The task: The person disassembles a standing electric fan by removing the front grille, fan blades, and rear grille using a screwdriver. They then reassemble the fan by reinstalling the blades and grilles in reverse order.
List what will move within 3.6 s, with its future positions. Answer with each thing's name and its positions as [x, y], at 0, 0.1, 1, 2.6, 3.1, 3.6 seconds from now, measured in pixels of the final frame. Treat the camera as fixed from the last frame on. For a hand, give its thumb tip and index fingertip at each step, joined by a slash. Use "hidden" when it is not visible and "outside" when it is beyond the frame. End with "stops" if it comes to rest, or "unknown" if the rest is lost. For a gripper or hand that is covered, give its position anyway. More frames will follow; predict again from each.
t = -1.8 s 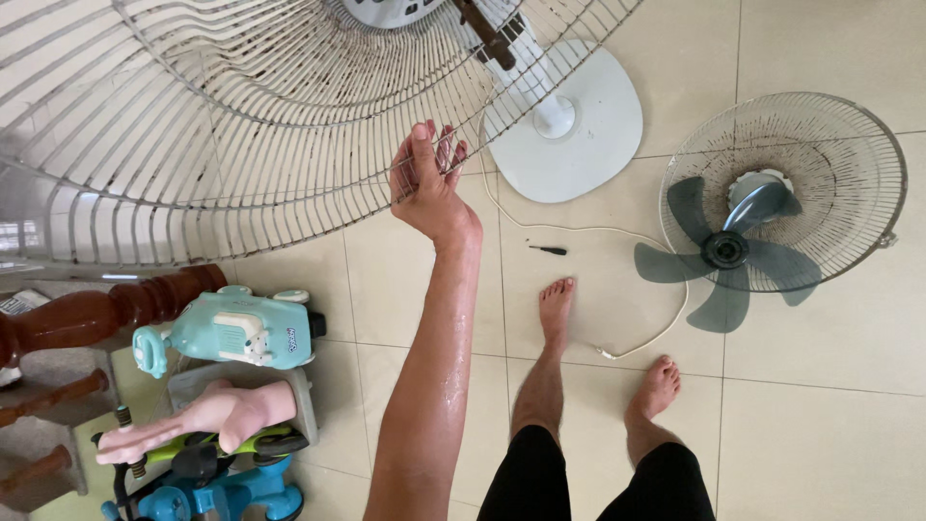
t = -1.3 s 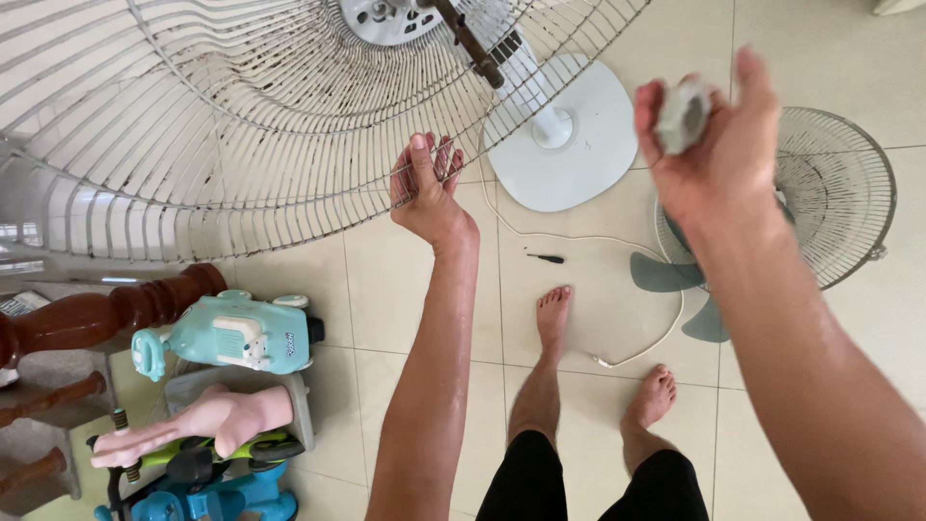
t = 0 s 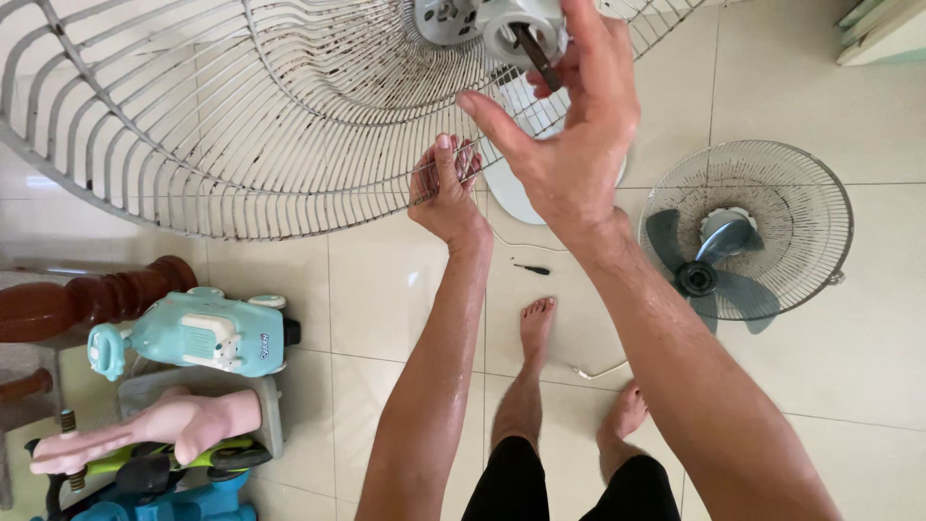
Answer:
white plastic lock nut: [521, 26] [504, 16] hidden hidden hidden hidden
right hand: [467, 97]/outside [459, 64]/outside [482, 20]/[535, 6] [560, 73]/[545, 48] [539, 55]/[546, 52] [495, 24]/[532, 55]

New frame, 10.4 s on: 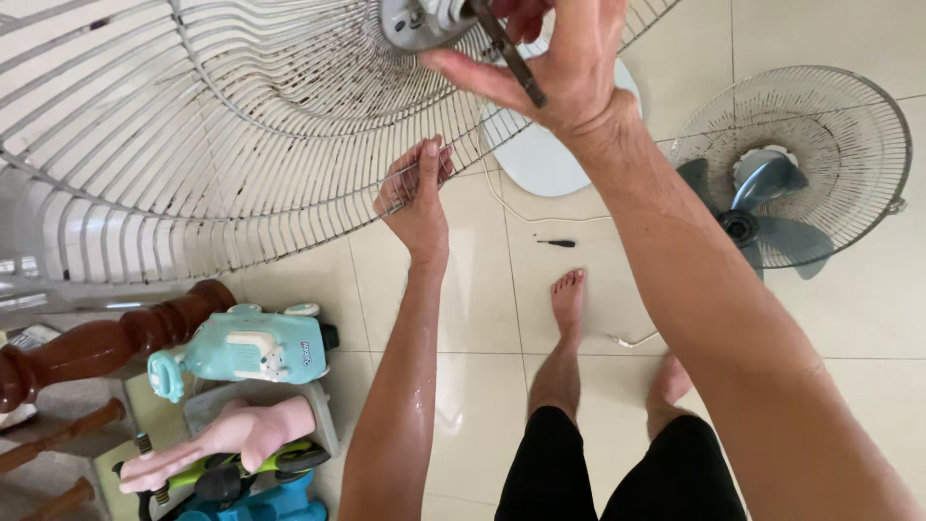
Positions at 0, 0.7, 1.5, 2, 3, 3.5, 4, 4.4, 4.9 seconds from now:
white wire rear fan grille: [304, 104] [281, 79] [275, 81] [286, 59] [274, 25] [288, 40] [289, 38] [282, 46] [292, 53]
white plastic lock nut: [451, 10] [375, 7] [375, 7] [411, 10] outside outside outside stops
left hand: [427, 148]/[427, 140] [426, 156]/[424, 152] [417, 157]/[416, 155] [246, 267]/[169, 251] [152, 206]/[226, 204] [163, 224]/[219, 225] [271, 202]/[227, 181] [306, 203]/[299, 187] [305, 199]/[295, 180]
right hand: [442, 65]/outside [579, 35]/[604, 23] [596, 27]/[597, 12] [441, 55]/outside outside outside [563, 28]/outside [617, 5]/outside [620, 13]/[621, 18]

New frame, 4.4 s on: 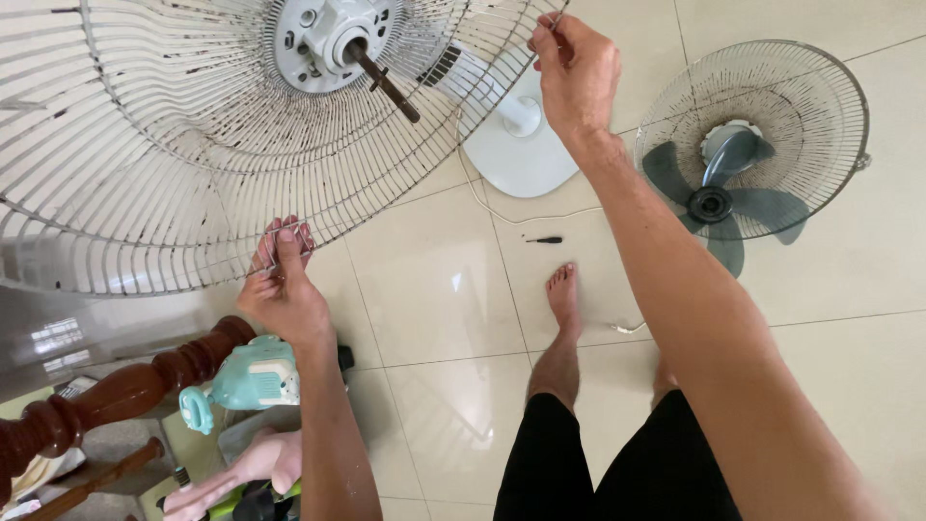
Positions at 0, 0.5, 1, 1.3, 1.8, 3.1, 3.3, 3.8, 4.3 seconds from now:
white wire rear fan grille: [253, 101] [263, 106] [249, 88] [248, 77] [260, 86] [503, 84] stops
white plastic lock nut: [343, 41] [343, 41] [361, 37] [360, 26] [378, 34] hidden hidden hidden hidden
dark translucent five-blade fan propeller: [709, 204] [709, 204] [709, 204] [709, 204] [709, 204] [709, 204] [709, 204] [772, 190] [770, 218]
left hand: [283, 234]/[278, 221] [282, 231]/[274, 215] [290, 223]/[285, 209] [294, 220]/[289, 207] [309, 228]/[306, 215] [588, 270]/[579, 268] [654, 276]/[640, 256] [649, 279]/[640, 274] [711, 251]/[684, 237]
right hand: [539, 32]/[540, 24] [542, 39]/[546, 42] [350, 80]/outside [330, 40]/outside [348, 43]/[400, 6] [710, 265]/[733, 255] [713, 241]/[751, 225] [748, 199]/[784, 185] [751, 215]/[787, 212]

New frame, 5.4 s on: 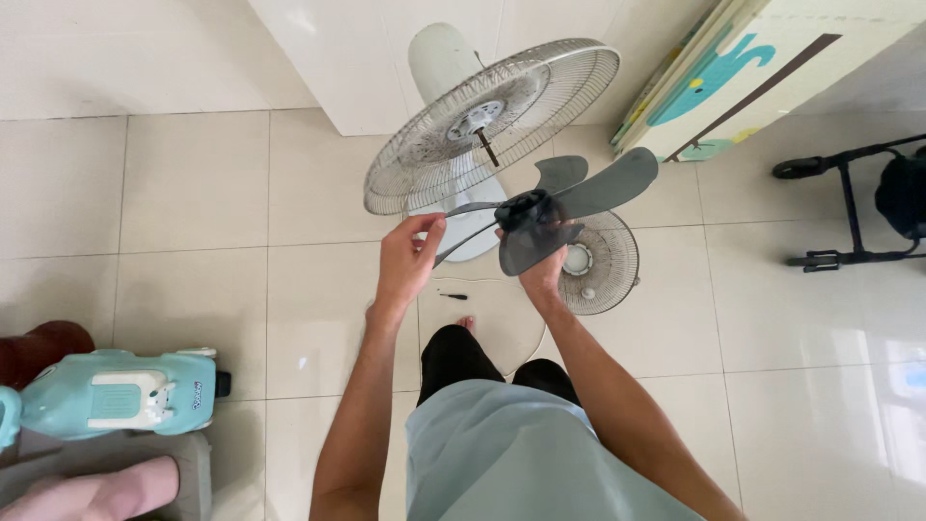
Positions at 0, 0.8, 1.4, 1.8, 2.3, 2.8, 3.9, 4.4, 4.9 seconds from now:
white wire rear fan grille: [489, 123] [489, 123] [515, 141] stops
dark translucent five-blade fan propeller: [532, 217] [524, 187] [529, 187] [523, 184] [522, 186] [517, 177] [504, 165] [508, 162] [512, 163]
left hand: [440, 220]/[441, 215] [405, 248]/[375, 221] [421, 227]/[402, 200] [414, 222]/[403, 198] [413, 228]/[404, 203] [413, 223]/[397, 195] [411, 225]/[405, 200] [410, 231]/[407, 193] [414, 231]/[401, 211]
right hand: [565, 217]/[540, 201] [497, 204]/[534, 172] [502, 207]/[526, 185] [497, 204]/[532, 174] [509, 199]/[544, 174] [499, 196]/[539, 167] [479, 186]/[521, 148] [487, 191]/[533, 153] [491, 193]/[527, 158]

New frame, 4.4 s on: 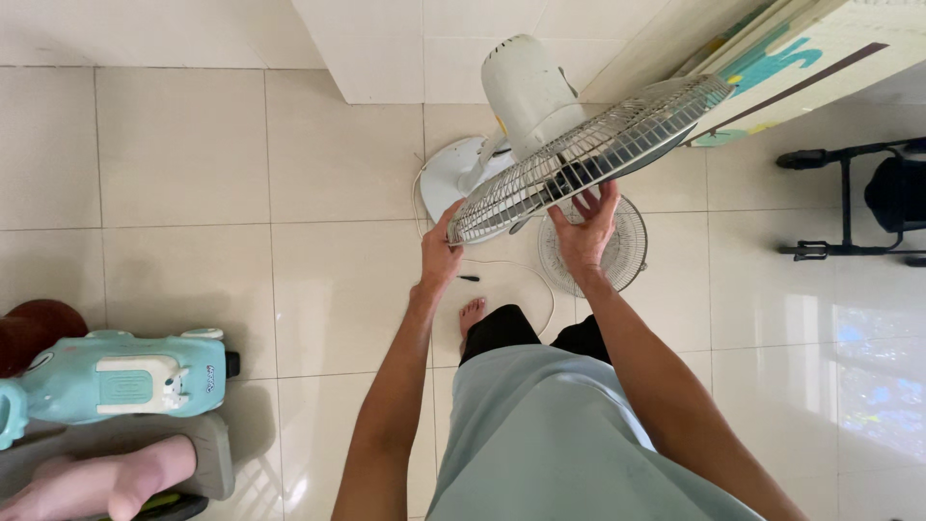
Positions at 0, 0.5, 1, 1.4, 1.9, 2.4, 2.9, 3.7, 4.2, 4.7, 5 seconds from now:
left hand: [455, 237]/[457, 197] [459, 237]/[447, 214] [497, 235]/[494, 206] [537, 184]/[538, 171] [555, 169]/[557, 166] [548, 172]/[553, 163] [547, 169]/[554, 156] [516, 207]/[517, 184] [393, 194]/[401, 189] [543, 96]/[508, 52] [539, 98]/[502, 51]
right hand: [548, 205]/[606, 170] [551, 206]/[598, 175] [542, 208]/[595, 179] [546, 206]/[597, 175] [549, 206]/[597, 174] [551, 205]/[592, 177] [548, 209]/[592, 178] [556, 208]/[592, 182] [551, 207]/[585, 181] [552, 213]/[588, 188] [552, 218]/[584, 193]

